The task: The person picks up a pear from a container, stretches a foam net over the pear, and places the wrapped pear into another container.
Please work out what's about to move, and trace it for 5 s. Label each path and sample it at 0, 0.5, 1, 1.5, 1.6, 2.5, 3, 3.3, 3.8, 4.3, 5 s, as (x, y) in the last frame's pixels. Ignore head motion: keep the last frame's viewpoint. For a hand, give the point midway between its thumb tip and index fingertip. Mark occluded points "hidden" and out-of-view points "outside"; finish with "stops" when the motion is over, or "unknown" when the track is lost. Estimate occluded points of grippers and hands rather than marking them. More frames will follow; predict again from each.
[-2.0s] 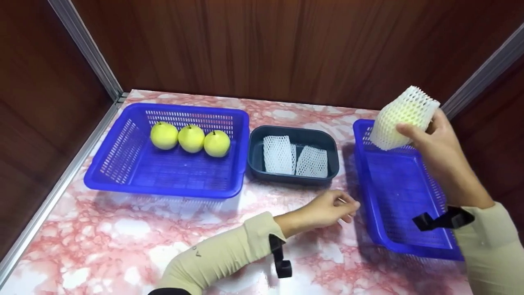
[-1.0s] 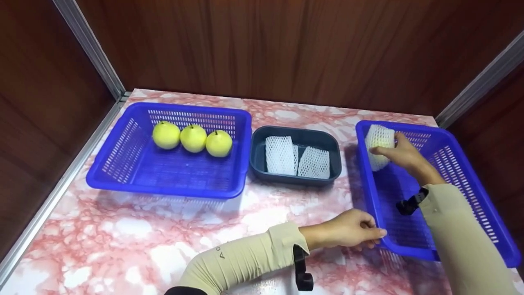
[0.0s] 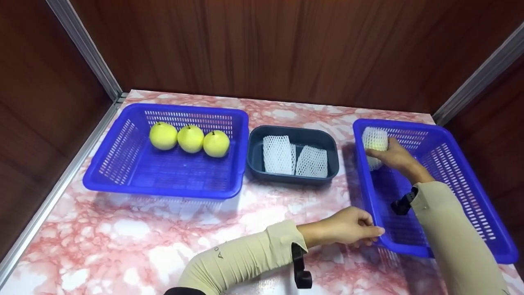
pear wrapped in white foam net: (375, 147) (377, 149) (378, 151) (375, 149) (375, 149) (381, 153) (383, 157) stops
left hand: (381, 232) (381, 232) (381, 232) (382, 232) (381, 232) (381, 232) (381, 232) (381, 232) (382, 231) (380, 231) (352, 223)
right hand: (371, 145) (371, 145) (380, 147) (377, 145) (375, 147) (391, 141) (393, 137) (393, 136) (393, 132) (395, 121) (391, 118)

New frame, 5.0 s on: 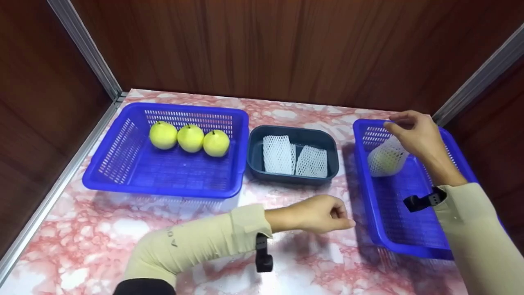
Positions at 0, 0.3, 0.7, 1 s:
left hand: (351, 223) (340, 214) (320, 177) (287, 128)
right hand: (391, 118) (383, 120) (361, 129) (343, 136)

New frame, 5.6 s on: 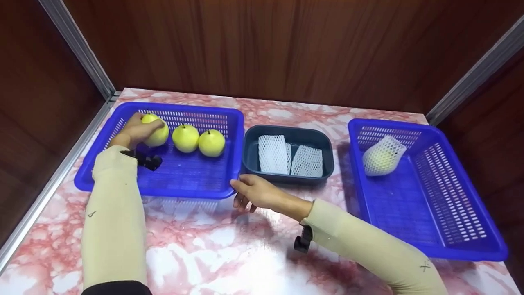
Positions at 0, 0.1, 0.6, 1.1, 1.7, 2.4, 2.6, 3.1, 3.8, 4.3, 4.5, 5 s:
yellow pear: (154, 130) (154, 128) (157, 119) (164, 108) (204, 127) (254, 161) (259, 167) (274, 190) (280, 214) (284, 213) (284, 211) (285, 208)
left hand: (161, 119) (161, 117) (161, 105) (169, 94) (210, 116) (263, 150) (268, 157) (275, 184) (284, 209) (288, 209) (288, 207) (288, 204)
right hand: (235, 186) (236, 186) (246, 178) (259, 164) (266, 156) (264, 158) (266, 163) (283, 186) (286, 211) (291, 212) (291, 210) (292, 207)

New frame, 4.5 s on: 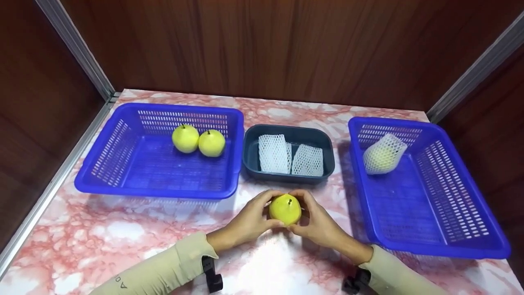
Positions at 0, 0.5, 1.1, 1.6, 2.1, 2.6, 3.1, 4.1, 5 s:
left hand: (289, 206) (289, 203) (290, 202) (290, 203) (290, 203) (290, 191) (295, 132) (271, 141) (275, 145)
right hand: (292, 209) (293, 206) (304, 192) (322, 180) stops

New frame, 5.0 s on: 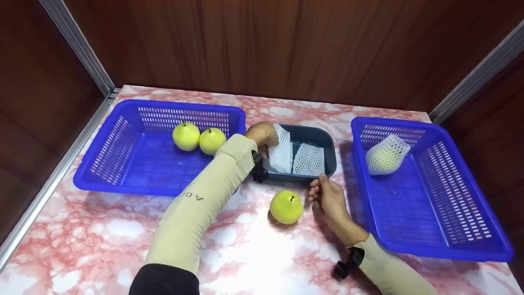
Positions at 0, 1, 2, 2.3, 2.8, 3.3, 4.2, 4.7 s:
white foam net: (279, 148) (282, 146) (277, 185) (278, 189) (282, 196) (292, 199) (302, 196) (293, 191)
left hand: (276, 144) (285, 138) (282, 173) (284, 176) (291, 165) (298, 159) (294, 160) (289, 169)
right hand: (322, 177) (319, 183) (311, 163) (310, 168) (309, 170) (309, 168) (311, 168) (311, 173)

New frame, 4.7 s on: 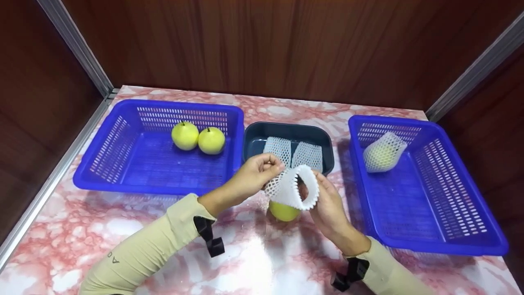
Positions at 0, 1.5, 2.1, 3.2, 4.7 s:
white foam net: (292, 188) (289, 198) (288, 201) stops
left hand: (287, 167) (280, 187) (280, 186) (286, 200) (287, 201)
right hand: (309, 170) (306, 189) (305, 189) (298, 200) (297, 204)

